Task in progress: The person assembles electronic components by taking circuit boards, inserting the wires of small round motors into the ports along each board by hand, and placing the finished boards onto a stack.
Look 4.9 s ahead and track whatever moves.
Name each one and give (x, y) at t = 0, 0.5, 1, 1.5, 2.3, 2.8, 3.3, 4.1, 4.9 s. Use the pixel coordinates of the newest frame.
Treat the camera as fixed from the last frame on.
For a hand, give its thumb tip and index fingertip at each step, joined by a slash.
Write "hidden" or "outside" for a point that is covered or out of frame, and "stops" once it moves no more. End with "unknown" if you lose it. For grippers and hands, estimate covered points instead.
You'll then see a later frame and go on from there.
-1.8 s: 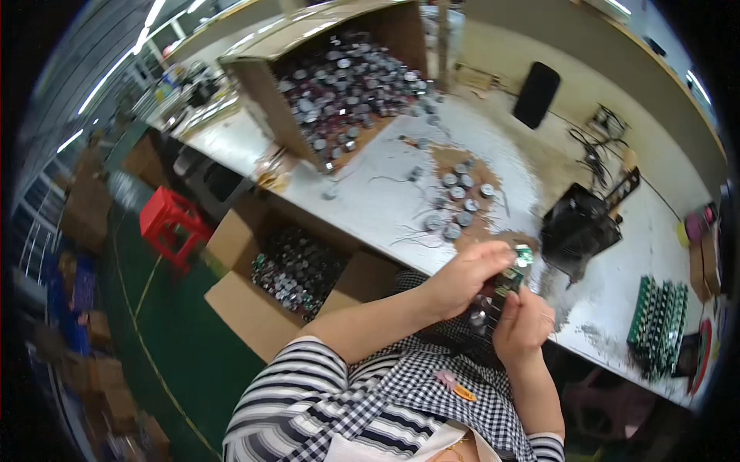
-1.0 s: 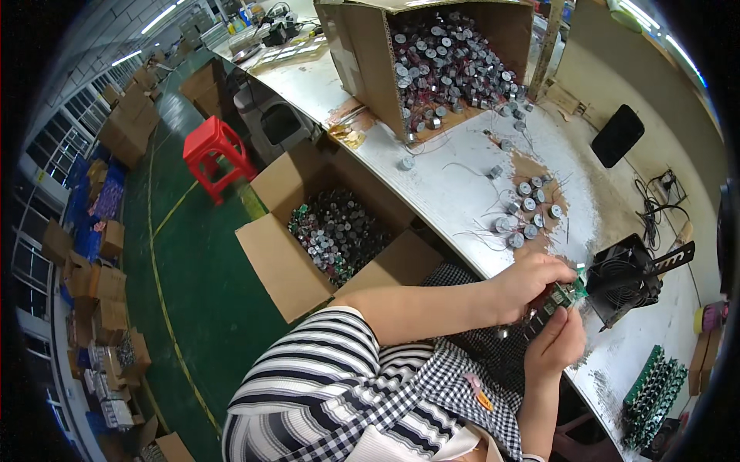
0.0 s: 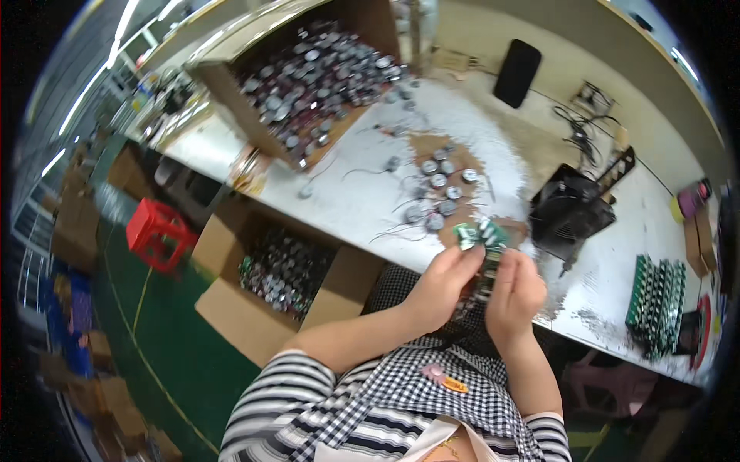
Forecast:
green circuit board strip with attached motors: (486, 252) (483, 246) (480, 276) hidden hidden hidden hidden hidden hidden
long green circuit board strip: hidden hidden hidden hidden (665, 310) (560, 300) (547, 291) (551, 296) (585, 266)
left hand: (472, 248)/(486, 252) (471, 237)/(491, 244) (475, 280)/(483, 304) (308, 264)/(308, 260) (504, 355)/(513, 354) (546, 314)/(543, 318) (538, 344)/(535, 330) (458, 156)/(461, 154) (528, 274)/(525, 274)
right hand: (503, 257)/(502, 253) (496, 263)/(502, 264) (495, 294)/(495, 297) (464, 311)/(473, 302) (652, 323)/(650, 331) (546, 346)/(563, 339) (529, 338)/(534, 327) (550, 327)/(547, 324) (550, 300)/(555, 301)

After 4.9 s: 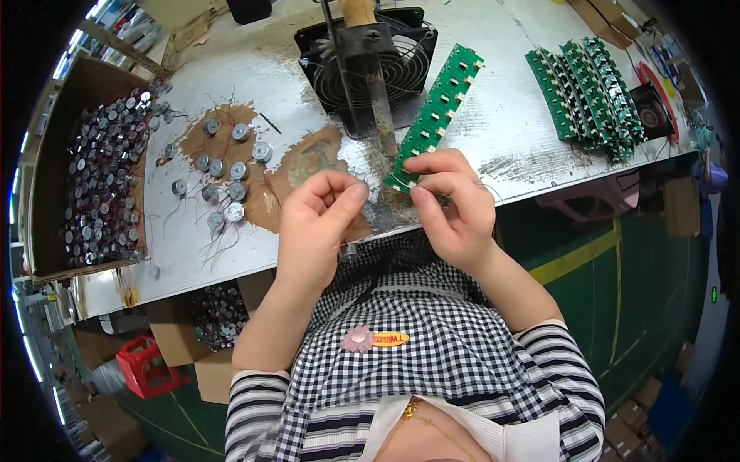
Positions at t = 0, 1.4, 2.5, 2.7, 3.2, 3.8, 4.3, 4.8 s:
long green circuit board strip: (436, 118) (439, 118) (439, 130) (441, 148) (435, 145) (441, 138) (434, 139) (433, 133)
small round motor with wires: (350, 247) (368, 246) (353, 198) (350, 188) (334, 136) stops
small round motor with wires: (261, 151) (261, 151) (261, 151) (261, 151) (261, 151) (308, 203) (356, 254) (356, 250)
thin solder wire: (407, 185) (410, 188) hidden hidden (425, 175) (431, 183) (416, 195) (407, 189)
left hand: (359, 188)/(359, 187) (388, 184)/(381, 184) (394, 198)/(389, 198) (371, 196)/(360, 163) (249, 168)/(253, 162) (282, 164)/(282, 157) (365, 193)/(365, 192) (384, 182)/(379, 185)
right hand: (417, 192)/(424, 189) (419, 195)/(429, 193) (434, 190)/(442, 189) (446, 176)/(448, 178) (439, 175)/(442, 178) (431, 188)/(442, 185) (420, 196)/(429, 196) (415, 193)/(426, 193)

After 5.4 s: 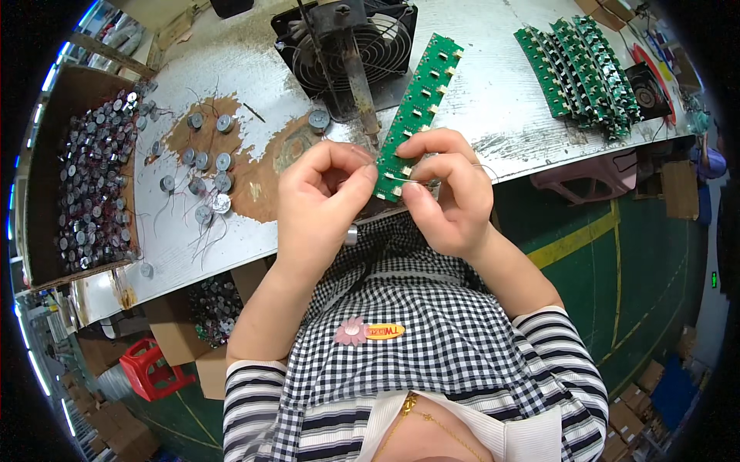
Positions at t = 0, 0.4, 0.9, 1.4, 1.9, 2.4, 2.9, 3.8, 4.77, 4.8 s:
long green circuit board strip: (415, 115) (410, 112) (411, 115) (409, 113) (414, 122) (414, 131) (414, 133) (407, 127) stops
small round motor with wires: (349, 236) (349, 236) (347, 235) (344, 237) (344, 238) (312, 138) stops
small round motor with wires: (202, 161) (202, 161) (202, 161) (202, 161) (202, 161) hidden hidden (311, 225) hidden hidden
thin solder wire: (400, 180) (392, 165) (395, 173) (391, 162) hidden hidden hidden (403, 166) (389, 166) (389, 168)
left hand: (371, 168)/(365, 170) (368, 162)/(363, 164) (373, 163)/(366, 164) (376, 163)/(368, 164) (374, 171)/(369, 171) (201, 123)/(197, 125) (214, 122)/(211, 120) (329, 172)/(332, 173) (368, 161)/(364, 164) (368, 163)/(365, 166)
right hand: (407, 177)/(417, 175) (402, 169)/(411, 166) (404, 173)/(414, 171) (400, 165)/(409, 163) (409, 158)/(417, 154) (424, 147)/(428, 149) (422, 149)/(427, 150) (406, 169)/(415, 167) (399, 168)/(408, 164) (399, 171)/(409, 166)

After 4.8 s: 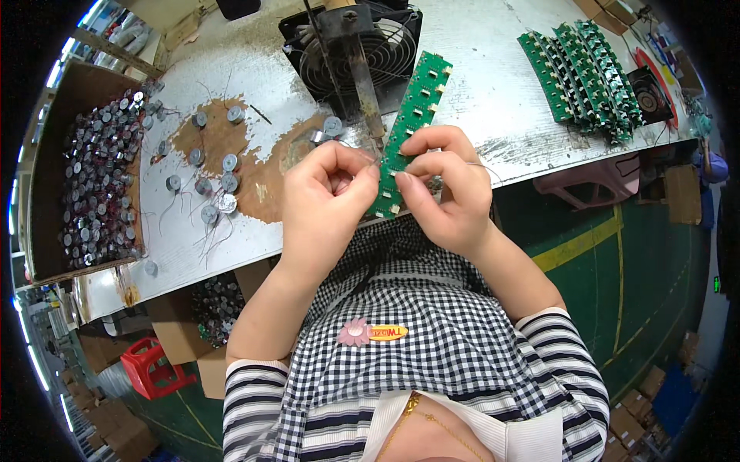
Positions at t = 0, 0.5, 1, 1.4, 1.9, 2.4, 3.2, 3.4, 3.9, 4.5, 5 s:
long green circuit board strip: (408, 133) (404, 128) (412, 146) (411, 150) (409, 151) (400, 142) (402, 147) (400, 137) (399, 152) (397, 149) (409, 172)
small round motor with wires: (236, 114) (236, 114) (236, 114) (236, 114) (227, 112) hidden hidden hidden hidden hidden (291, 169)
thin solder wire: (393, 172) (391, 158) (407, 151) (419, 146) (418, 150) (396, 156) (393, 164) (392, 157) (397, 173) (390, 164) (400, 161)
left hand: (373, 167)/(369, 169) (376, 166)/(370, 170) (380, 182)/(374, 182) (236, 101)/(217, 117) (232, 103)/(228, 101) (299, 172)/(303, 170) (363, 164)/(364, 168) (363, 155)/(362, 162) (366, 170)/(366, 173) (367, 169)/(364, 173) (272, 121)/(262, 117)
right hand: (403, 175)/(413, 170) (401, 163)/(409, 160) (417, 162)/(424, 156) (428, 151)/(431, 152) (425, 154)/(432, 153) (405, 164)/(410, 160) (407, 171)/(413, 166) (403, 164)/(412, 161) (406, 173)/(415, 169) (398, 172)/(407, 167) (435, 158)/(437, 156)

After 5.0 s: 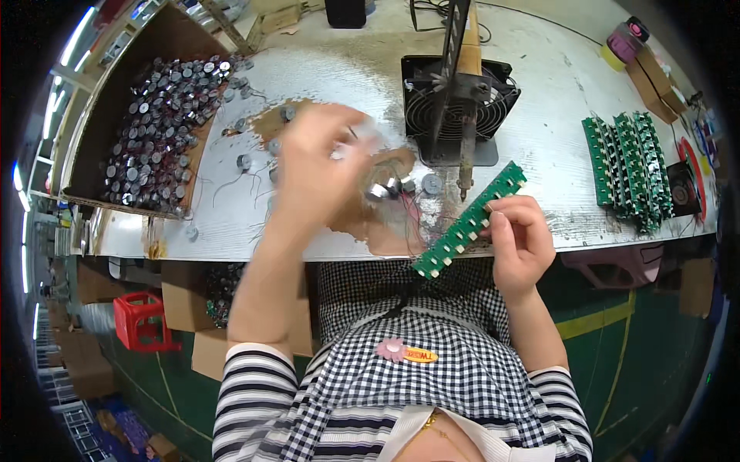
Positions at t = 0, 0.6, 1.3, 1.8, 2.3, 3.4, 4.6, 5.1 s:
long green circuit board strip: (471, 221) (462, 220) (459, 212) (465, 215) (463, 209) (460, 218) (454, 235) (453, 232)
small round motor with wires: (288, 113) (333, 147) (384, 247) hidden hidden hidden (392, 205) (392, 205)
small round motor with wires: (275, 147) (275, 147) (275, 147) (275, 147) (275, 147) (275, 147) (280, 144) (367, 220)
thin solder wire: (467, 209) (476, 208) (464, 216) (465, 215) (460, 209) (455, 215) hidden (483, 214)
left hand: (366, 141)/(356, 134) (306, 133)/(306, 120) (408, 200)/(409, 202) (444, 204)/(440, 210) (441, 200)/(436, 205) (444, 214)/(438, 217) (246, 117)/(256, 112) (340, 171)/(357, 159)
right hand: (495, 214)/(497, 212) (484, 212)/(487, 211) (468, 221)/(475, 219) (470, 222)/(480, 220) (466, 215)/(476, 214) (465, 218)/(476, 214) (491, 205)/(489, 211) (484, 216)/(489, 214)

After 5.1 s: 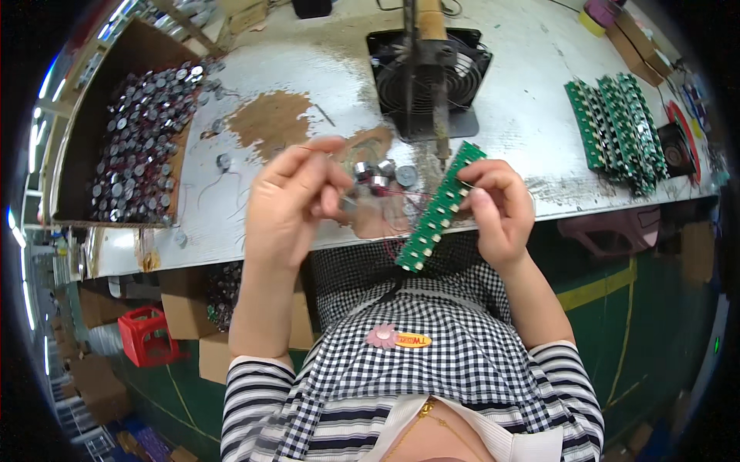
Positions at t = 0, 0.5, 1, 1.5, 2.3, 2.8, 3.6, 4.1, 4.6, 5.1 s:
long green circuit board strip: (441, 208) (442, 207) (443, 207) (443, 205) (441, 210) (442, 210) (440, 218) (440, 219) (439, 219) (423, 220)
small round motor with wires: (348, 203) hidden hidden hidden hidden hidden (385, 193) (385, 193) (385, 193) hidden
small round motor with wires: (278, 154) (278, 154) (278, 154) (278, 154) (278, 154) (278, 154) (278, 154) (277, 150) (281, 135) (359, 228)
thin solder wire: (469, 187) (455, 199) (447, 190) (447, 187) (450, 195) (444, 184) (466, 170) (466, 171) (465, 172) (447, 188)
left hand: (315, 157)/(333, 142) (419, 197)/(417, 201) (424, 182)/(428, 194) (428, 178)/(430, 192) (430, 183)/(425, 196) (431, 182)/(425, 195) (263, 158)/(269, 128) (279, 157)/(278, 141) (238, 121)/(245, 125) (372, 183)/(376, 185)
right hand: (471, 189)/(476, 187) (456, 203)/(466, 198) (455, 197)/(463, 193) (453, 191)/(463, 189) (453, 198)/(464, 191) (451, 190)/(458, 186) (472, 176)/(477, 175) (471, 178)/(475, 179) (470, 179)/(474, 179) (456, 191)/(462, 191)

